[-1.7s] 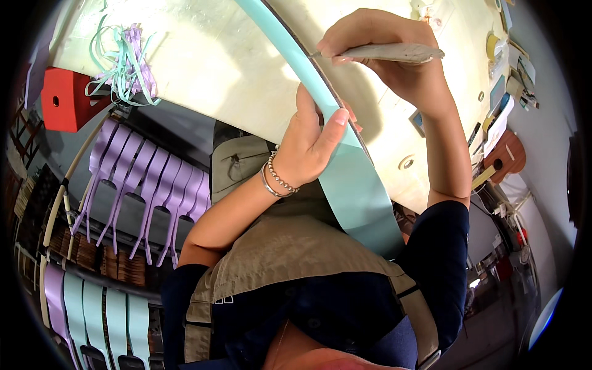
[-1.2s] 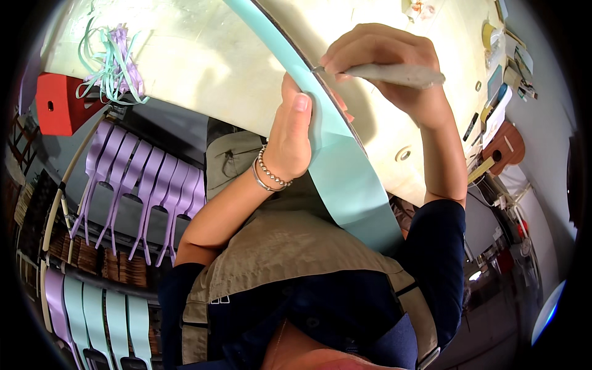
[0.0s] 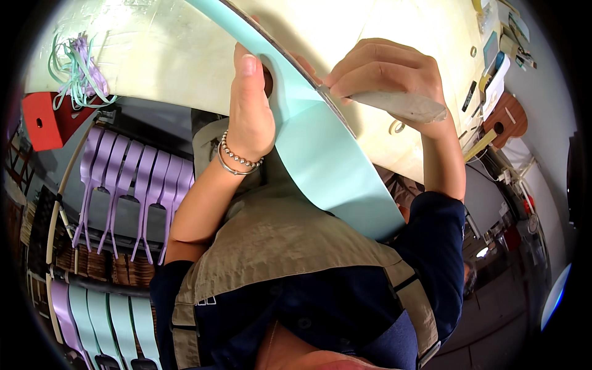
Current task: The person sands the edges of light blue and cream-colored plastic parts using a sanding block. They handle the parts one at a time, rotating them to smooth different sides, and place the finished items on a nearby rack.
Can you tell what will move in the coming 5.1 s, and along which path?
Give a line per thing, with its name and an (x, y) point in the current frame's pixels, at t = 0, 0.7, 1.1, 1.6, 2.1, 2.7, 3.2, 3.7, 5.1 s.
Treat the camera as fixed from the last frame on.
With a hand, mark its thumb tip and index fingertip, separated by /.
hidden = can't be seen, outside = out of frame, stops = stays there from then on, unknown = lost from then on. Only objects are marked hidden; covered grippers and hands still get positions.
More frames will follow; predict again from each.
light blue ukulele: (303, 116) (306, 113) (306, 116) (304, 107) (311, 109) (305, 111) (306, 110) (309, 101) (365, 88)
scraper knife with tape-wrapped handle: (388, 103) (393, 107) (424, 34) (432, 18) stops
gray and blue sanding block: (409, 74) (409, 74) (409, 74) (409, 74) (408, 75) (365, 98) (294, 35) outside outside
left hand: (244, 53)/(278, 30) (250, 49)/(266, 25) (309, 79)/(259, 23) outside (300, 62)/(267, 16) (251, 50)/(264, 27) (254, 53)/(278, 25) (272, 61)/(285, 33) (480, 112)/(453, 42)
right hand: (347, 96)/(343, 86) (354, 103)/(352, 93) (410, 37)/(407, 27) (408, 96)/(428, 48) (401, 78)/(414, 26) (360, 97)/(351, 59) (306, 13)/outside outside (390, 140)/(371, 124)

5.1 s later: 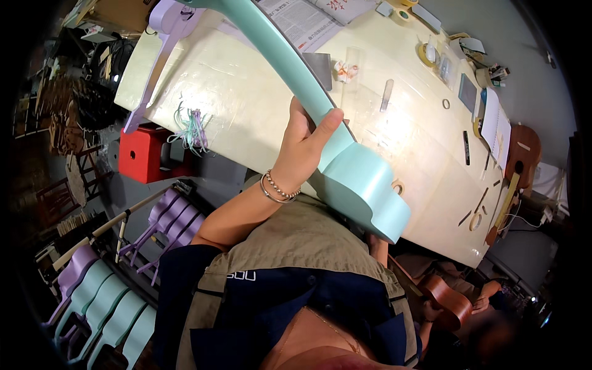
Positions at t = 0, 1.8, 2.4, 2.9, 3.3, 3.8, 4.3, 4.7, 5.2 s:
light blue ukulele: (342, 153) (247, 102) (260, 114) (261, 115) (260, 116) (260, 116) (260, 117) (261, 118) (271, 124)
scraper knife with tape-wrapped handle: (387, 94) (391, 94) (301, 91) (280, 87) (283, 88) (286, 100) (301, 122) (314, 142) (325, 161)
left hand: (338, 113)/(328, 98) (277, 147)/(294, 135) (322, 181)/(307, 155) (324, 184)/(310, 156) (324, 184)/(310, 156) (323, 183)/(310, 156) (323, 182)/(310, 156) (323, 182)/(311, 160) (324, 184)/(304, 151)
right hand: (397, 207)/(377, 196) (386, 102)/(400, 108) (290, 102)/(287, 100) (274, 95)/(269, 91) (278, 99)/(272, 96) (280, 107)/(275, 102) (300, 130)/(294, 125) (311, 151)/(306, 145) (323, 172)/(315, 162)

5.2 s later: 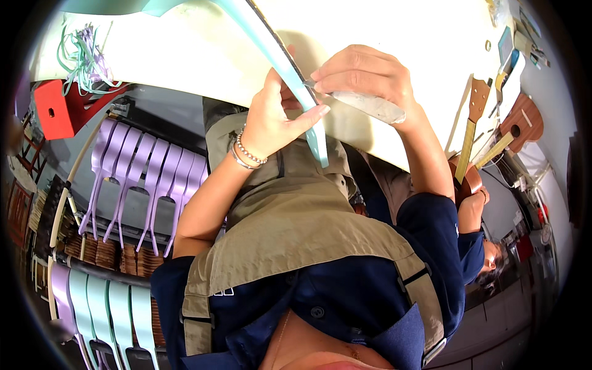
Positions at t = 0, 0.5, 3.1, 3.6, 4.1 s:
light blue ukulele: (227, 7) (227, 10) hidden hidden outside
scraper knife with tape-wrapped handle: (361, 102) (367, 118) hidden hidden (432, 33)
gray and blue sanding block: hidden hidden (343, 102) (332, 87) (301, 24)
right hand: (335, 104)/(324, 85) (346, 112)/(332, 99) (312, 118)/(333, 83) (299, 102)/(322, 64) (262, 48)/(291, 6)

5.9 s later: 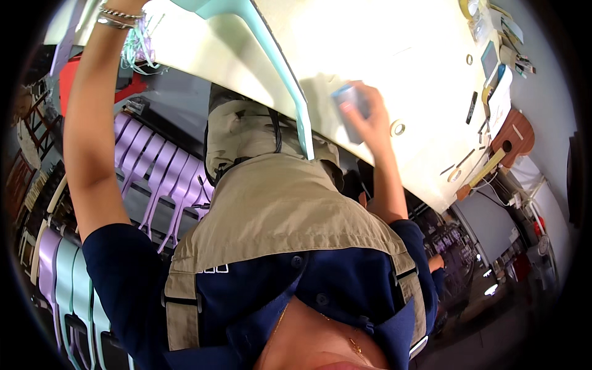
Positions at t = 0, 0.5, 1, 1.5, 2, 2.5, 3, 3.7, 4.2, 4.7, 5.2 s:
light blue ukulele: (227, 7) outside (116, 78) (173, 333) (153, 330) (140, 316) stops
gray and blue sanding block: (352, 111) (393, 53) stops
cream ukulele: hidden (182, 322) (182, 322) (182, 322) (182, 322) (182, 322) (182, 322) (171, 330) (160, 143) (203, 52) (188, 18)
left hand: outside (283, 51)/(312, 40) (140, 118)/(118, 116) (155, 363)/(148, 359) (136, 359)/(137, 357) (122, 341)/(134, 348) outside outside (114, 361)/(107, 348) (52, 262)/(35, 200) unknown
right hand: (344, 101)/(354, 81) (295, 86)/(296, 54) (255, 53)/(208, 66) (154, 149)/(158, 142) (163, 140)/(165, 132) (171, 133)/(173, 122) (170, 140)/(173, 135) (195, 119)/(195, 116) (275, 99)/(234, 89) (364, 55)/(322, 33) (404, 79)/(346, 36)

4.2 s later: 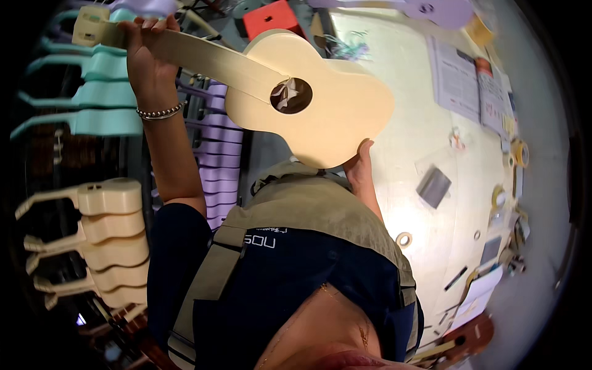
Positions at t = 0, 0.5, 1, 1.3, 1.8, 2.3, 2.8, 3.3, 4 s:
cream ukulele: (291, 94) (358, 96) (372, 77) (381, 86) (387, 97) (382, 117) (419, 124) (414, 156) (384, 80)
left hand: (119, 28)/(137, 24) outside outside outside/(375, 5) (378, 8)/(391, 16) (400, 25)/(404, 14) (443, 58)/(465, 37) (479, 160)/(508, 148) (377, 10)/(383, 14)
right hand: (376, 138)/(355, 123) (427, 163)/(416, 141) (440, 183)/(424, 151) (433, 202)/(425, 169) (433, 209)/(421, 178) (414, 191)/(402, 177) (387, 170)/(397, 171) (376, 167)/(389, 166) (387, 175)/(420, 182)

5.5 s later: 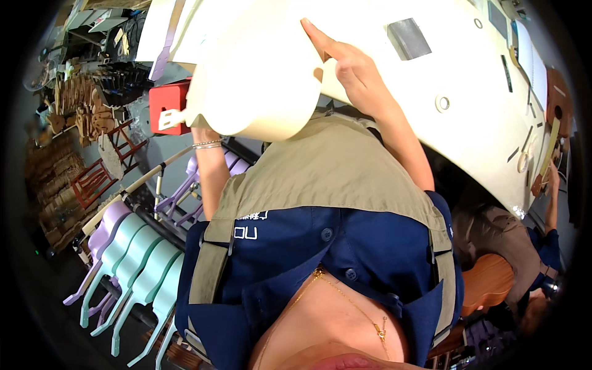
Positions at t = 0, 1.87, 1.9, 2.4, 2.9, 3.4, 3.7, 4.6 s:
cream ukulele: (254, 79) (235, 136) (236, 137) (238, 130) (239, 137) (243, 138) (254, 126) (244, 135)
left hand: (194, 89)/(205, 79) (223, 100)/(235, 94) (225, 100)/(237, 94) (234, 110)/(245, 104) (228, 116)/(237, 109) (223, 119)/(231, 112) (222, 117)/(230, 110) (220, 111)/(227, 103)
right hand: (334, 62)/(310, 29) (300, 147)/(303, 48) (301, 147)/(303, 50) (299, 141)/(290, 57) (303, 142)/(276, 139) (306, 141)/(292, 73) (310, 124)/(320, 42) (295, 135)/(294, 52)

